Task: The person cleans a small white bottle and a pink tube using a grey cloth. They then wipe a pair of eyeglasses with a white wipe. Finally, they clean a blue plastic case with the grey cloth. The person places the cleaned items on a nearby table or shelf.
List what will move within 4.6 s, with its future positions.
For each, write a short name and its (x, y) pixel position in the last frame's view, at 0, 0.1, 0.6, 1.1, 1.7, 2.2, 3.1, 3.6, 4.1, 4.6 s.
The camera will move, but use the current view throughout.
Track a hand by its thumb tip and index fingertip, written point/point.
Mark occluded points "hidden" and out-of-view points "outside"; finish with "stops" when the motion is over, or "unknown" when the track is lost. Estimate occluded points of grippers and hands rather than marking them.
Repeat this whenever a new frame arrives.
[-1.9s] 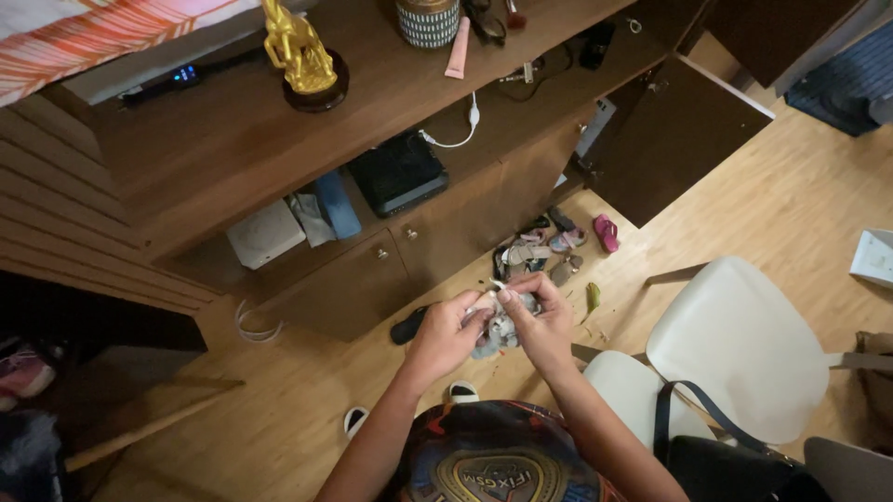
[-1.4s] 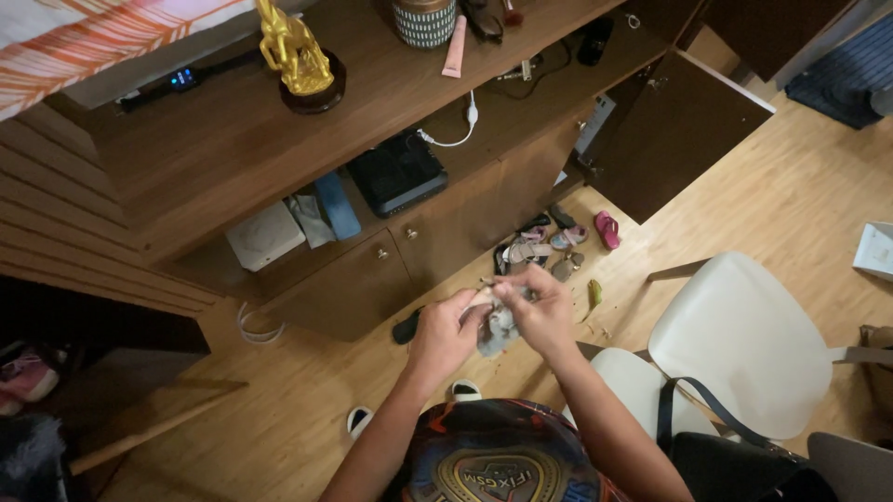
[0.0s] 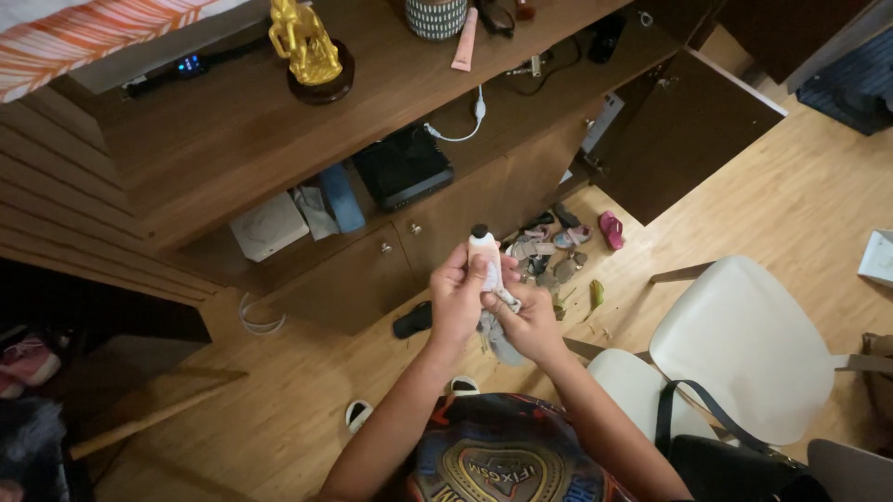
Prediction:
small white tube with black cap: (484, 259) (485, 258) (423, 233) (490, 232) (508, 261) (491, 253) (364, 269) (215, 407) outside outside
grey cloth: (500, 329) (499, 332) (508, 294) (492, 294) (525, 267) (490, 319) (403, 286) (298, 377) (271, 489) outside
left hand: (482, 255)/(493, 242) (482, 251)/(491, 240) (415, 212)/(411, 199) (495, 238)/(494, 214) (504, 250)/(516, 244) (479, 246)/(485, 238) (366, 260)/(375, 261) (212, 404)/(197, 404) outside outside
right hand: (482, 300)/(495, 318) (477, 304)/(489, 317) (532, 255)/(527, 255) (482, 279)/(493, 227) (511, 241)/(523, 238) (477, 277)/(473, 258) (380, 311)/(385, 236) (273, 389)/(261, 349) (220, 494)/(237, 467) outside

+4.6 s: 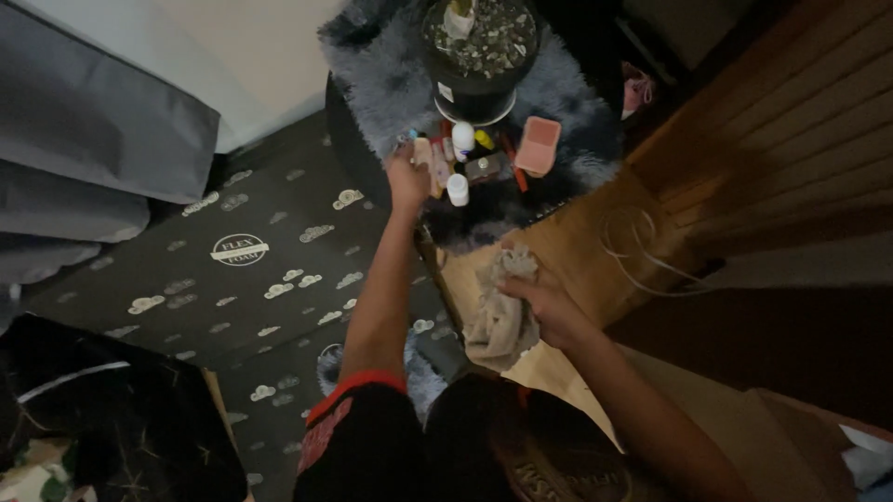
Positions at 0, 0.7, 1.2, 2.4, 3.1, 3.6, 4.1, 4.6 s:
grey cloth: (501, 307) (550, 283) (673, 335) outside outside outside outside outside
left hand: (425, 163)/(413, 145) (510, 200)/(512, 181) (711, 295)/(715, 291) outside outside outside outside outside
right hand: (491, 286)/(495, 274) (569, 278)/(560, 260) (712, 315)/(703, 307) outside outside outside outside outside

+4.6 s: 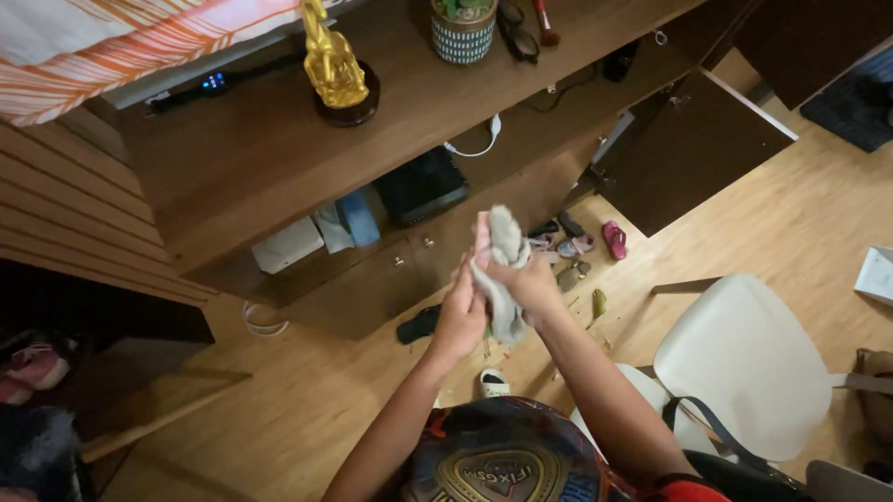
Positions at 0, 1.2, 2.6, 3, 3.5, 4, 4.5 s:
slim pink tube: (483, 243) (492, 233) (489, 230) (499, 244) (501, 242) (507, 283) (499, 266)
grey cloth: (504, 268) (509, 260) (510, 250) (525, 232) (526, 236) (536, 220) (530, 235)
left hand: (485, 290)/(477, 243) (488, 281)/(467, 224) (488, 275)/(469, 213) (506, 282)/(489, 224) (504, 275)/(489, 218) (511, 303)/(509, 248) (506, 282)/(507, 247)
right hand: (471, 260)/(484, 255) (475, 261)/(492, 253) (478, 245)/(494, 242) (494, 226)/(512, 226) (494, 230)/(515, 228) (510, 217)/(527, 215) (502, 250)/(522, 220)

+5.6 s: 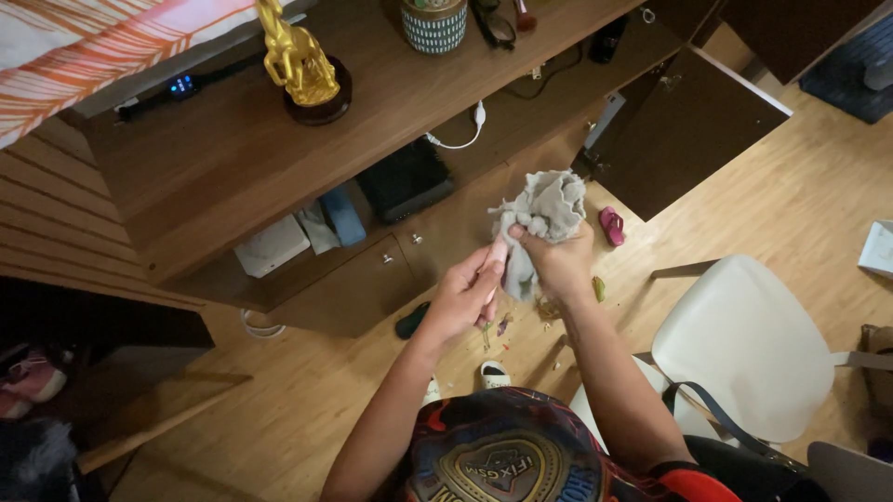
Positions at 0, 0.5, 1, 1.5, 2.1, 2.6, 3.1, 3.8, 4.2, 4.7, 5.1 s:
slim pink tube: (497, 259) (497, 262) (495, 256) (492, 260) (491, 280) (491, 270) (482, 258) (489, 257) (487, 238) (473, 215) (485, 214)
grey cloth: (540, 220) (538, 226) (535, 225) (531, 221) (543, 228) (536, 219) (528, 223) (536, 224) (549, 234) (560, 228) (527, 233)
left hand: (498, 268)/(505, 246) (499, 271)/(506, 246) (498, 270)/(504, 244) (496, 275)/(499, 247) (483, 269)/(487, 293) (482, 261)/(501, 277) (494, 268)/(484, 257) (495, 270)/(500, 267) (477, 249)/(503, 252) (479, 231)/(481, 205) (495, 236)/(489, 212)
right hand: (499, 229)/(522, 211) (499, 240)/(524, 214) (495, 229)/(527, 213) (491, 238)/(521, 214) (506, 257)/(520, 214) (500, 236)/(521, 204) (493, 235)/(521, 208) (502, 229)/(524, 204) (560, 203)/(545, 187) (552, 216)/(540, 191) (500, 254)/(515, 224)

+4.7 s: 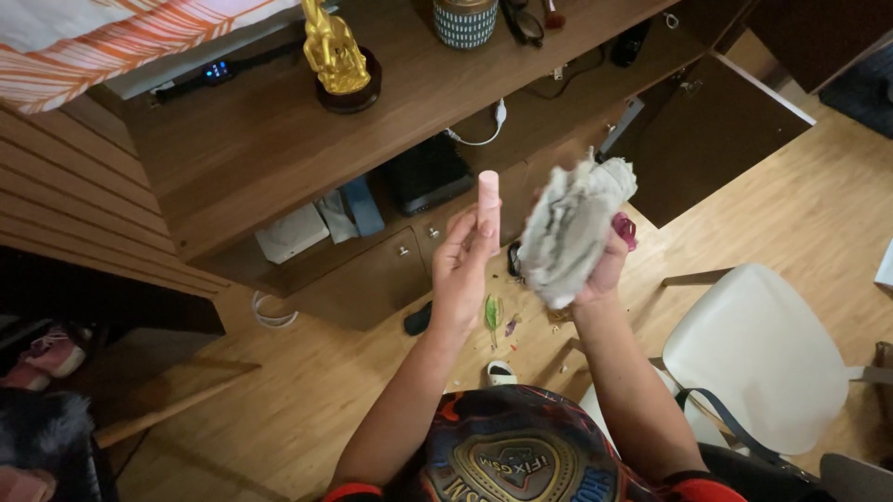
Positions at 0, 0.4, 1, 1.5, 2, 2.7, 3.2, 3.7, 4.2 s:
slim pink tube: (488, 211) (500, 210) (510, 208) (535, 225) (534, 237) (533, 233) (528, 228) (541, 221) (555, 212)
grey cloth: (573, 227) (540, 231) (569, 216) (563, 257) (565, 258) (594, 233) stops
left hand: (494, 226)/(497, 201) (509, 233)/(504, 208) (485, 213)/(488, 197) (519, 205)/(526, 174) (526, 216)/(530, 187) (510, 226)/(518, 219) (450, 174)/(463, 162) (484, 268)/(485, 284) (518, 268)/(529, 269)
right hand: (567, 216)/(555, 190) (513, 252)/(528, 222) (532, 226)/(563, 201) (564, 240)/(550, 246) (555, 250)/(547, 247) (552, 247)/(581, 216) (545, 250)/(592, 209) (566, 243)/(592, 218) (581, 237)/(593, 225)

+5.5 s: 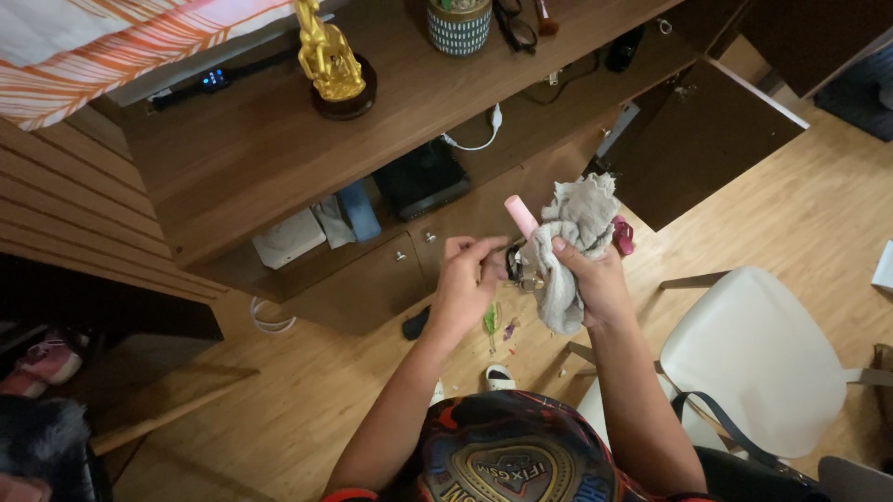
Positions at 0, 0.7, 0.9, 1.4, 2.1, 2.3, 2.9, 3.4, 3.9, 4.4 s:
slim pink tube: (526, 220) (492, 222) (478, 231) (468, 242) (455, 257) (452, 260) (322, 321) (257, 427) outside outside
grey cloth: (572, 241) (543, 245) (560, 244) (550, 245) (493, 253) (493, 213) (369, 322) (334, 390) (285, 469) (283, 487)
left hand: (494, 271)/(506, 246) (505, 235)/(507, 223) (472, 219)/(483, 207) (509, 279)/(529, 272) (478, 284)/(475, 258) (461, 279)/(460, 266) (329, 320)/(333, 311) (257, 436)/(245, 429) outside outside
right hand: (550, 243)/(563, 230) (515, 257)/(541, 230) (553, 235)/(562, 224) (508, 256)/(541, 226) (471, 265)/(478, 240) (484, 217)/(481, 195) (371, 335)/(362, 315) (308, 401)/(326, 376) (270, 479)/(276, 463) (278, 493)/(287, 490)

